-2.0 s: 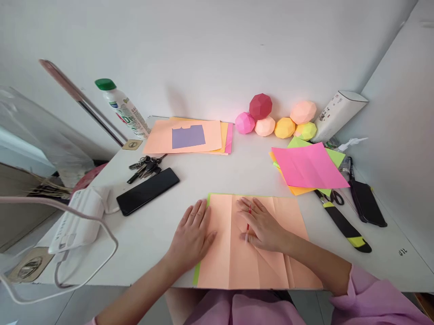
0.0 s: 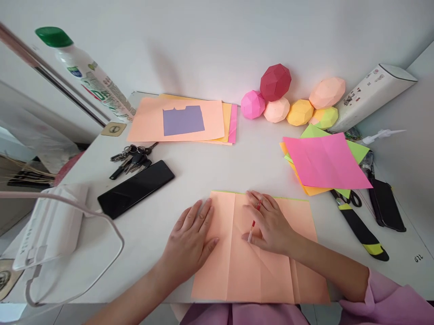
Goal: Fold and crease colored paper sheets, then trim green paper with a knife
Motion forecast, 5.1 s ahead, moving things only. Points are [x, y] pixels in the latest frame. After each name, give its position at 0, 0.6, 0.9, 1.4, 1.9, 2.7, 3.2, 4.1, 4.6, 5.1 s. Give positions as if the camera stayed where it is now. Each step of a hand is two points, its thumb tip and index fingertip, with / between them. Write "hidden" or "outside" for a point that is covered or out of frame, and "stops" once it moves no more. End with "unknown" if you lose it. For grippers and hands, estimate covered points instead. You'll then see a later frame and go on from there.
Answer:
creased peach paper sheet: [261, 257] [262, 259] [266, 261] [268, 265] [268, 259] [264, 252] stops
green paper sheet: [278, 197] [280, 199] [239, 200] [244, 200] [259, 203] [252, 202] stops
thin red and white pen: [253, 226] [253, 227] [262, 231] [266, 236] [288, 245] [268, 230] [268, 229] [270, 223] stops
left hand: [216, 236]/[217, 207] [213, 235]/[216, 208] [223, 250]/[221, 220] [246, 292]/[246, 236] [246, 320]/[247, 242] [247, 273]/[243, 225] [246, 274]/[243, 225] [246, 272]/[244, 224] stops
right hand: [243, 234]/[244, 210] [243, 236]/[245, 213] [250, 246]/[249, 220] [255, 249]/[253, 223] [275, 254]/[272, 232] [260, 230]/[257, 213] [259, 229]/[258, 213] [262, 225]/[259, 213] stops

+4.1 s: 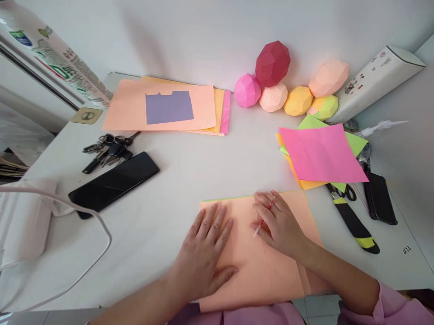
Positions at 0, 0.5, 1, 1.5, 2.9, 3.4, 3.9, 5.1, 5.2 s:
thin red and white pen: [263, 218] [264, 221] [263, 221] [264, 221] [283, 231] [281, 224] [246, 200] [251, 200] [251, 200]
right hand: [255, 221]/[252, 209] [257, 220]/[252, 211] [256, 220]/[253, 211] [257, 220]/[253, 211] [276, 229]/[271, 215] [276, 222]/[271, 213] [236, 188]/[223, 198] [234, 199]/[239, 202] [234, 199]/[239, 202]

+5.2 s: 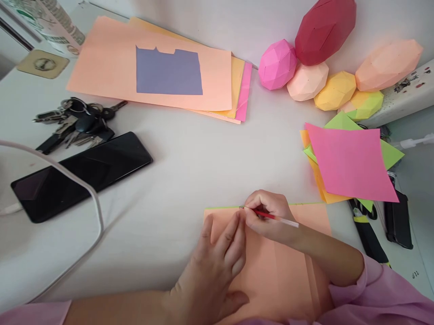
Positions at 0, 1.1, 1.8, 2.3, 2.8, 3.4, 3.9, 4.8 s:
thin red and white pen: [271, 217] [271, 217] [302, 217] [300, 218] [300, 217] [301, 217] [319, 205] [328, 214]
left hand: [249, 293]/[247, 239] [249, 293]/[247, 238] [245, 293]/[243, 238] [246, 292]/[241, 239] [246, 291]/[241, 239] [245, 292]/[240, 240] [252, 291]/[241, 240] [251, 295]/[237, 241]
right hand: [249, 211]/[255, 216] [247, 211]/[254, 217] [276, 214]/[287, 216] [277, 213]/[288, 218] [278, 213]/[287, 217] [279, 213]/[288, 216] [295, 198]/[302, 204] [307, 210]/[313, 212]

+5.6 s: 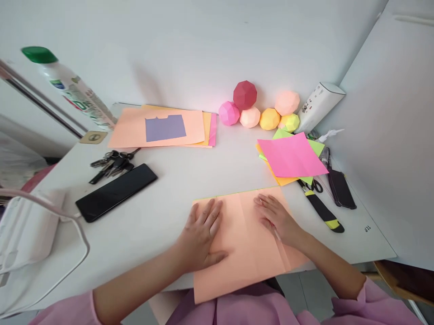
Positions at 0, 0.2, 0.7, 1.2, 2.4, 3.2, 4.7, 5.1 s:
creased peach paper sheet: [245, 238] [244, 228] [236, 208] [234, 210] [238, 204] [235, 202] [238, 201] [232, 197]
green paper sheet: [234, 193] hidden hidden hidden hidden [223, 237] [240, 234] [233, 233]
thin red and white pen: [273, 228] [268, 218] [263, 202] [259, 227] [249, 228] [251, 213] [270, 220] [268, 217]
left hand: [227, 253]/[223, 215] [223, 235]/[221, 203] [210, 218]/[204, 188] [199, 196]/[196, 181] [211, 175]/[212, 171] [212, 186]/[213, 170] [217, 226]/[219, 196] [215, 223]/[216, 193]
right hand: [264, 214]/[255, 207] [258, 208]/[251, 204] [255, 196]/[249, 194] [250, 251]/[240, 221] [252, 237]/[242, 233] [251, 222]/[242, 221] [262, 221]/[256, 216] [260, 220]/[254, 216]

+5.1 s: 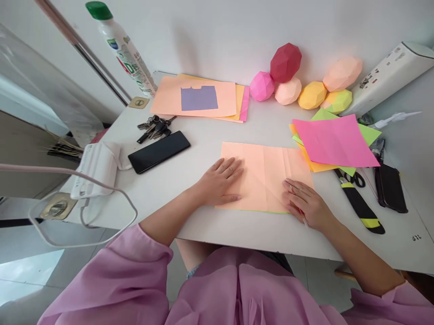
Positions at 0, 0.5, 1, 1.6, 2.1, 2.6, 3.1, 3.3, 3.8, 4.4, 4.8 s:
right hand: [287, 204]/[281, 198] [283, 208]/[281, 193] stops

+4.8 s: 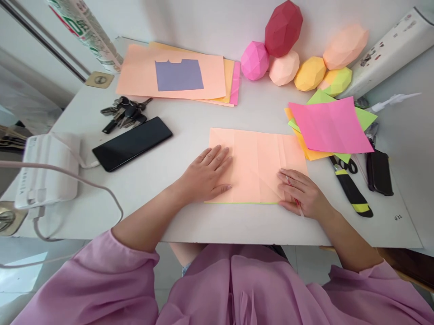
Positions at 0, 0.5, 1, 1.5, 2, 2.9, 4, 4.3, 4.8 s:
thin red and white pen: [295, 198] [300, 201] [296, 200] [294, 198] [294, 200] [292, 205] [301, 217] [301, 220] [299, 217]
left hand: [230, 185]/[231, 158] [229, 187]/[242, 167] unknown
right hand: [279, 201]/[277, 191] [285, 196]/[281, 192] [281, 212]/[281, 196] [281, 212]/[282, 199] [281, 212]/[283, 201] [280, 210]/[282, 201] [292, 206]/[291, 207] [293, 203]/[289, 206] [294, 204]/[288, 204]

